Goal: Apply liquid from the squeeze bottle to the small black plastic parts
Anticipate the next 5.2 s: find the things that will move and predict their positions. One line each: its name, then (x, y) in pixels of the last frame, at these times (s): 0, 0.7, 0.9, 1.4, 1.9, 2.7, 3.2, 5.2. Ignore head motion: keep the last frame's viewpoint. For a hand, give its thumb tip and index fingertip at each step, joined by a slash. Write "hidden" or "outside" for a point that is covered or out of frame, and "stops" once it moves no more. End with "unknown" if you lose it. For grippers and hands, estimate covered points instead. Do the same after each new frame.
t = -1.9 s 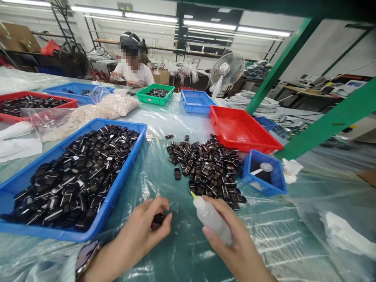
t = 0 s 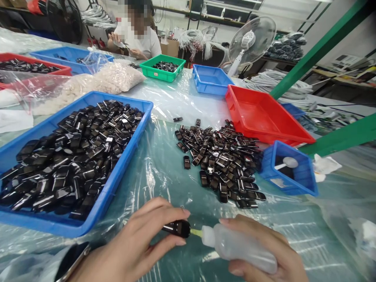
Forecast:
translucent squeeze bottle with yellow nozzle: (240, 247) (237, 244) (237, 243) (236, 244) (236, 244) (234, 243) (232, 242) (218, 207)
small black plastic part: (178, 228) (179, 232) (179, 231) (174, 231) (179, 231) (179, 232) (179, 231) (160, 215)
left hand: (179, 235)/(189, 215) (180, 241)/(191, 222) (181, 242)/(193, 222) (181, 233)/(184, 232) (174, 238)/(186, 219) (177, 240)/(188, 225) (177, 243)/(189, 225) (160, 228)/(172, 206)
right hand: (226, 258)/(222, 224) (226, 258)/(221, 225) (224, 256)/(221, 224) (225, 261)/(220, 224) (224, 262)/(218, 223) (219, 253)/(219, 221) (221, 256)/(217, 224) (179, 231)/(174, 228)

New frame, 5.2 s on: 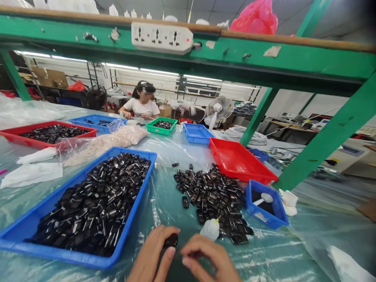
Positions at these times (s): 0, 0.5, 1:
small black plastic part: (171, 240) (185, 268) (186, 271)
left hand: (172, 251)/(179, 233) (183, 279)/(192, 252) (183, 280)/(194, 259)
right hand: (185, 257)/(181, 256) (193, 266)/(197, 267) (193, 270)/(192, 259)

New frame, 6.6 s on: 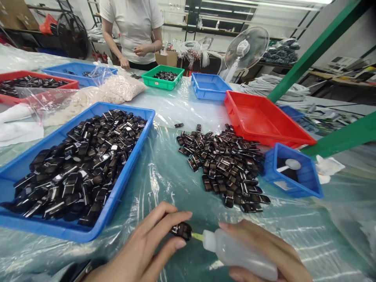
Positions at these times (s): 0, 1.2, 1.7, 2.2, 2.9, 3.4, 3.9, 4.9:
translucent squeeze bottle with yellow nozzle: (240, 252) (243, 223) (215, 202) (215, 202) (215, 202) (215, 202) (215, 202) (219, 209)
small black plastic part: (182, 230) (162, 206) (178, 265) (173, 261) (172, 252) (177, 252) hidden hidden
left hand: (181, 236)/(194, 216) (161, 207)/(174, 197) outside/(191, 257) (177, 275)/(190, 249) (175, 262)/(187, 242) (174, 268)/(190, 238) (139, 178)/(136, 150) (215, 147)/(215, 142)
right hand: (224, 259)/(220, 227) (236, 226)/(231, 201) (227, 214)/(234, 203) (170, 193)/(169, 196) (187, 254)/(190, 246) (184, 250)/(184, 235) (221, 204)/(240, 175) (212, 219)/(213, 198)

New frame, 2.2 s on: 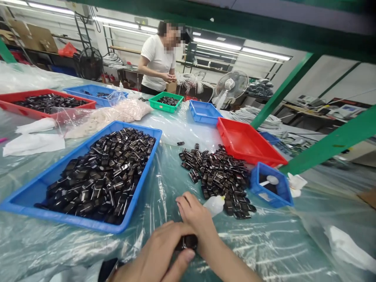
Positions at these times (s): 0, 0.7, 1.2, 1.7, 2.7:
translucent squeeze bottle with yellow nozzle: (214, 205) (214, 205) (214, 205) (214, 205) (217, 214)
left hand: (192, 248)/(199, 235) (190, 242)/(197, 229) (190, 245)/(198, 227) (162, 181)/(159, 161) (211, 163)/(211, 159)
right hand: (177, 200)/(175, 203) (200, 230)/(199, 232) (197, 231)/(193, 228) (219, 207)/(232, 184) (212, 224)/(212, 205)

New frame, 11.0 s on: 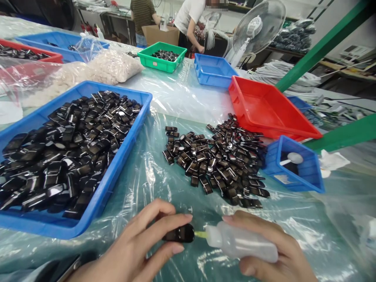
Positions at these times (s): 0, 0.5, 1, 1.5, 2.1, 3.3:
translucent squeeze bottle with yellow nozzle: (242, 242) (241, 241) (240, 241) (240, 241) (241, 239) (224, 196)
small black plastic part: (180, 233) (180, 234) (180, 234) (180, 234) (179, 231) (174, 218)
left hand: (177, 240)/(191, 219) (178, 243)/(191, 221) (178, 241)/(190, 219) (178, 241)/(191, 220) (177, 237)/(189, 218) (174, 211)/(162, 239)
right hand: (241, 262)/(228, 221) (239, 261)/(227, 220) (240, 260)/(226, 221) (236, 257)/(225, 222) (235, 255)/(226, 221) (199, 217)/(185, 221)

